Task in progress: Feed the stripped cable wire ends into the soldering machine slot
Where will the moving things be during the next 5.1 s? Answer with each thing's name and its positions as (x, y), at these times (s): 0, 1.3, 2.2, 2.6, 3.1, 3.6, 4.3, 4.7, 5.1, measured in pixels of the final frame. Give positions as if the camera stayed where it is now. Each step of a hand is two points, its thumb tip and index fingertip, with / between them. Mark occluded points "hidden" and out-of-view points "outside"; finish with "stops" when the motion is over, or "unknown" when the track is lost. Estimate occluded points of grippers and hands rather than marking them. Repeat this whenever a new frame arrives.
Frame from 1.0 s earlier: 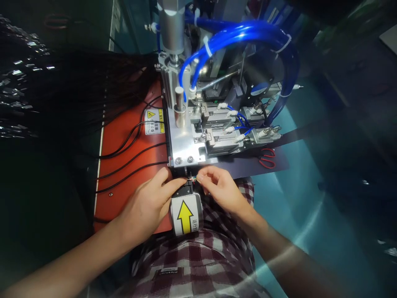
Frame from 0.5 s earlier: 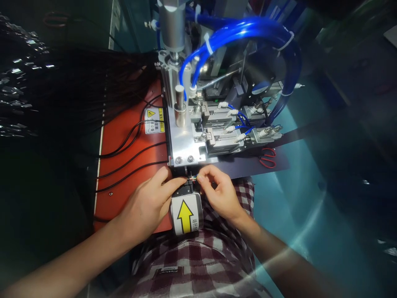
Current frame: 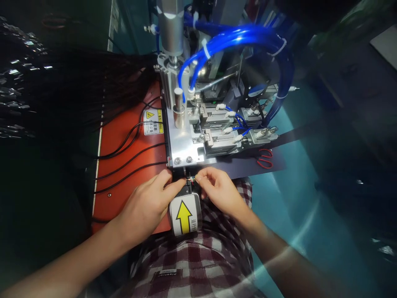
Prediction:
black cable with stripped wire ends: (187, 180) (188, 180) (193, 177) (190, 176) (191, 177) (192, 177) stops
right hand: (198, 175)/(198, 181) (198, 176)/(198, 182) (198, 179)/(197, 186) (193, 176)/(191, 177) (193, 174)/(195, 180) (198, 172)/(198, 177) (202, 173)/(195, 172) (200, 177)/(195, 177) (203, 174)/(198, 178)

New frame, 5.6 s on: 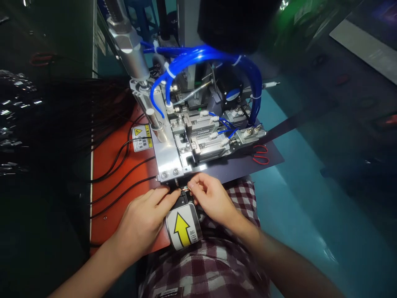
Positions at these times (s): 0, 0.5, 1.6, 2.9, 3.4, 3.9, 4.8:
black cable with stripped wire ends: (183, 190) (184, 189) (118, 240) (129, 192) stops
black cable with stripped wire ends: hidden hidden hidden hidden (73, 285) (144, 235) (171, 214)
left hand: (167, 202)/(178, 192) (165, 211)/(181, 192) (156, 226)/(160, 202) (122, 280)/(130, 281) (51, 294)/(77, 296) (129, 245)/(139, 237) (186, 209)/(194, 193)
right hand: (189, 182)/(191, 190) (189, 180)/(191, 193) (186, 184)/(189, 192) (211, 194)/(211, 202) (220, 196)/(221, 205) (195, 214)/(195, 208) (198, 200)/(198, 207)

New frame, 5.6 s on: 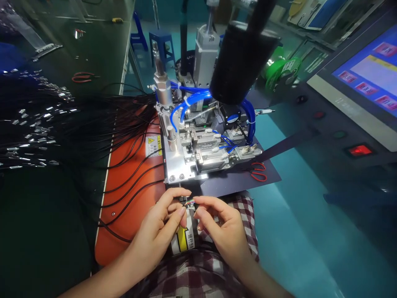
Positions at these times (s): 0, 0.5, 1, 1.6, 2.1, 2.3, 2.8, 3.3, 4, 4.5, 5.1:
black cable with stripped wire ends: (175, 209) (174, 209) (176, 210) (176, 210) (178, 210) (178, 210) (178, 212) (182, 216) (177, 212) stops
left hand: (185, 208)/(189, 195) (184, 206)/(186, 195) (186, 212)/(187, 198) (184, 213)/(185, 199) (188, 210)/(185, 194) (187, 210)/(187, 198) (186, 214)/(190, 205) (197, 215)/(193, 220) (188, 204)/(188, 212) (184, 208)/(183, 217) (183, 206)/(182, 213)
right hand: (197, 210)/(193, 202) (198, 220)/(192, 205) (196, 198)/(195, 209) (195, 202)/(195, 212) (194, 207)/(190, 206) (190, 206)/(190, 208) (191, 207)/(191, 210) (201, 211)/(192, 217) (191, 207)/(192, 210) (187, 208)/(190, 209) (189, 209)/(189, 213)

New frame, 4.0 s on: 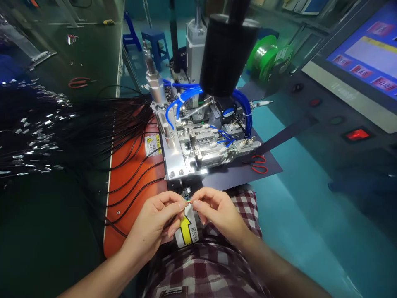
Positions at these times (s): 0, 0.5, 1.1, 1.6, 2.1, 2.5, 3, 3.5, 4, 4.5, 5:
left hand: (188, 198)/(189, 207) (185, 203)/(185, 212) (184, 201)/(184, 208) (184, 202)/(183, 208) (185, 203)/(184, 209) (186, 202)/(185, 208) (186, 203)/(186, 210) (187, 205)/(187, 210) (185, 201)/(186, 204) (185, 201)/(184, 207) (181, 200)/(180, 205)
right hand: (192, 202)/(193, 205) (188, 203)/(192, 204) (190, 204)/(191, 207) (185, 210)/(186, 219) (188, 203)/(191, 207) (188, 204)/(191, 208) (190, 204)/(192, 208) (191, 203)/(192, 208) (189, 205)/(192, 210) (188, 208)/(190, 213) (185, 209)/(189, 214)

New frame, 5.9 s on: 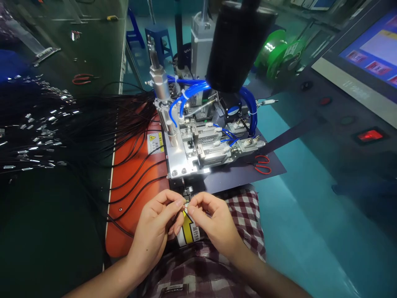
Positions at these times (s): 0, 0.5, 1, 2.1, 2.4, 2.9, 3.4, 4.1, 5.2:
left hand: (184, 198)/(183, 207) (186, 198)/(187, 206) (189, 201)/(188, 208) (188, 203)/(186, 209) (188, 201)/(190, 206) (187, 201)/(192, 206) (189, 202)/(191, 206) (189, 203)/(188, 209) (187, 198)/(186, 207)
right hand: (189, 206)/(191, 212) (190, 204)/(193, 209) (194, 202)/(194, 205) (198, 207)/(192, 205) (197, 212)/(191, 205) (196, 216)/(190, 212) (199, 205)/(196, 206) (194, 206)/(194, 210) (192, 205)/(194, 210)

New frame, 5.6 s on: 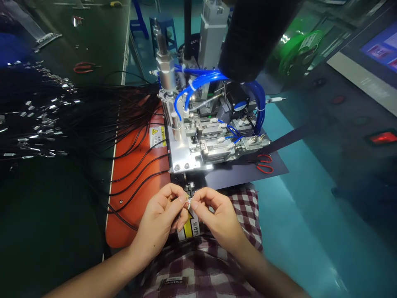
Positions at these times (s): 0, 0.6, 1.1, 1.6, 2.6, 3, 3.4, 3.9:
left hand: (186, 194)/(184, 201) (189, 196)/(188, 203) (188, 193)/(188, 202) (190, 195)/(189, 203) (198, 202)/(196, 203) (196, 203)/(194, 207) (196, 202)/(193, 208) (195, 200)/(192, 208)
right hand: (192, 202)/(194, 208) (193, 203)/(194, 209) (193, 201)/(196, 206) (201, 200)/(197, 199) (201, 201)/(200, 208) (201, 202)/(200, 210) (201, 203)/(199, 210) (197, 201)/(194, 204)

